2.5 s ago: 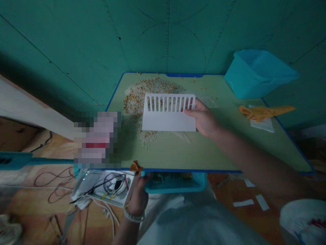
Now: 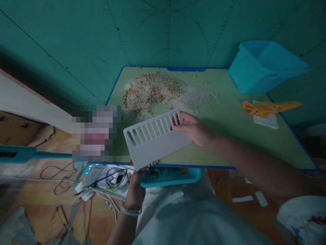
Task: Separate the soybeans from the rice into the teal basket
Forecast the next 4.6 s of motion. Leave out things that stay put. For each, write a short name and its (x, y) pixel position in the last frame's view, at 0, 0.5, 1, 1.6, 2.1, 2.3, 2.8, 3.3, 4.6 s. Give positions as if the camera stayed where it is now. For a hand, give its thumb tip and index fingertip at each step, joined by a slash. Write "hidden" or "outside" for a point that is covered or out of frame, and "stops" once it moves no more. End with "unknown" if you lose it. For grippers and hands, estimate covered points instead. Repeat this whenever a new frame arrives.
white slotted plastic scraper: (156, 139) (157, 149) (155, 150) (197, 141) (200, 134) (176, 141) (165, 137) (208, 113) (179, 96)
shallow teal basket: (170, 175) (171, 175) (182, 178) (186, 176) (187, 178) (181, 177) (178, 177) (178, 175) (175, 175)
left hand: (145, 168)/(146, 163) (142, 169)/(145, 166) (150, 169)/(151, 166) (160, 165)/(161, 159) (161, 166)/(163, 160) (157, 167)/(158, 162) (154, 167)/(156, 161) (154, 166)/(157, 160) (151, 167)/(153, 160)
right hand: (174, 130)/(174, 124) (173, 136)/(174, 131) (176, 135)/(178, 130) (218, 138)/(218, 132) (222, 144)/(228, 135) (200, 155)/(207, 155) (179, 147)/(181, 145) (219, 120)/(223, 119) (195, 96)/(196, 92)

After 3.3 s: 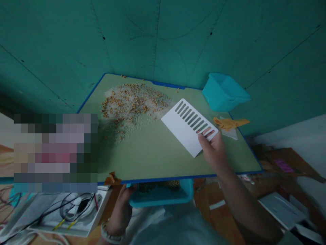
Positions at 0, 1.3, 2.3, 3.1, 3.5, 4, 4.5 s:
white slotted plastic scraper: (190, 127) (164, 110) (157, 124) (189, 133) (189, 148) (187, 170) (173, 135)
shallow teal basket: (161, 191) (158, 192) (154, 191) (163, 191) (173, 191) (170, 195) (148, 194)
left hand: (135, 183)/(138, 176) (132, 186)/(133, 177) (125, 184)/(124, 171) (135, 185)/(138, 178) (147, 185)/(150, 180) (144, 185)/(145, 179) (122, 189)/(123, 178)
right hand: (198, 134)/(202, 133) (178, 111)/(180, 108) (171, 123)/(173, 119) (202, 134)/(201, 128) (205, 150)/(202, 142) (207, 171)/(200, 163) (187, 137)/(188, 132)

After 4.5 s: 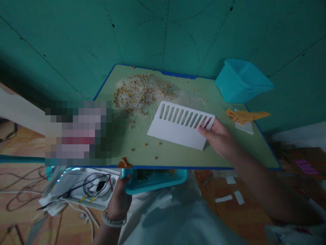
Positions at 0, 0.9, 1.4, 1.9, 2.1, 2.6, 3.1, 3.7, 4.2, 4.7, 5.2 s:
white slotted plastic scraper: (181, 125) (182, 140) (191, 153) (192, 113) (183, 111) (178, 119) (172, 130) (165, 141) (165, 145) (181, 135) (201, 108)
shallow teal basket: (155, 179) (157, 178) (164, 179) (158, 178) stops
left hand: (132, 173)/(133, 163) (133, 172)/(135, 164) (141, 172)/(143, 167) (133, 173)/(134, 166) (135, 174)/(135, 164) (136, 172)/(135, 161) (134, 172)/(134, 163) (134, 172)/(133, 163) (135, 172)/(137, 165) stops
right hand: (196, 127)/(197, 122) (199, 142)/(198, 134) (209, 150)/(210, 147) (204, 117)/(209, 111) (197, 116)/(201, 110) (192, 119)/(194, 114) (187, 128)/(189, 124) (182, 138)/(185, 137) (183, 142)/(184, 140) (199, 134)/(200, 129) (213, 113)/(218, 107)

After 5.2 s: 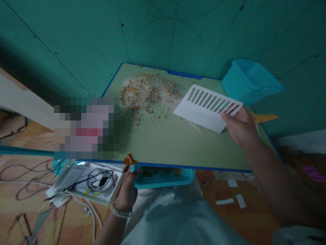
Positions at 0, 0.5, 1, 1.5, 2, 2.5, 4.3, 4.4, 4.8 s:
white slotted plastic scraper: (207, 108) (207, 119) (189, 137) (176, 130) (147, 138) (165, 135) (182, 104) (183, 102) (198, 88)
shallow teal basket: (162, 176) (164, 175) (161, 176) (155, 174) (145, 175) (139, 180) hidden hidden hidden
left hand: (140, 169)/(139, 162) (142, 168)/(142, 158) (139, 168)/(140, 160) (133, 168)/(132, 168) (123, 172)/(121, 173) (113, 182)/(113, 174) unknown
right hand: (219, 114)/(225, 107) (221, 122)/(224, 116) (206, 134)/(207, 131) (194, 131)/(197, 129) (165, 135)/(168, 134) (183, 140)/(187, 138) (195, 108)/(200, 107) (196, 107)/(201, 105) (208, 94)/(213, 93)

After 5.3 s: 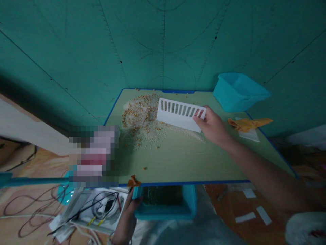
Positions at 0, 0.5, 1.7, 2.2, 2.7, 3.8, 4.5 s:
white slotted plastic scraper: (180, 115) (175, 121) (172, 140) (201, 136) (209, 154) (190, 152) (190, 162)
shallow teal basket: (165, 200) (157, 198) (162, 196) (170, 197) (175, 195) (166, 195) (164, 195)
left hand: (141, 194)/(141, 182) (134, 193)/(137, 187) (138, 190)/(139, 178) (146, 188)/(146, 175) (150, 185)/(151, 176) (141, 188)/(142, 177) (140, 187)/(142, 178)
right hand: (193, 118)/(197, 117) (188, 124)/(190, 121) (188, 142)/(190, 141) (215, 138)/(217, 132) (224, 155)/(223, 147) (205, 150)/(205, 146) (206, 158)/(206, 156)

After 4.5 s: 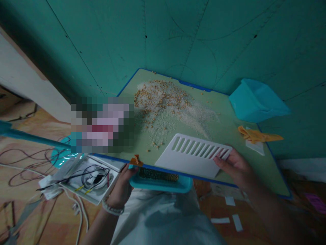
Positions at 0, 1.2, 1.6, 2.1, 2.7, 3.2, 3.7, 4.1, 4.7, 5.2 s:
white slotted plastic scraper: (194, 156) (178, 140) (175, 148) (194, 134) (193, 139) (189, 149) (200, 125) (193, 123) (185, 132) (184, 132)
right hand: (212, 155)/(212, 154) (195, 141)/(196, 139) (193, 148)/(192, 145) (209, 137)/(210, 131) (210, 141)/(210, 136) (208, 149)/(206, 143) (214, 132)/(216, 124) (206, 127)/(209, 122) (202, 133)/(204, 129) (200, 134)/(203, 130)

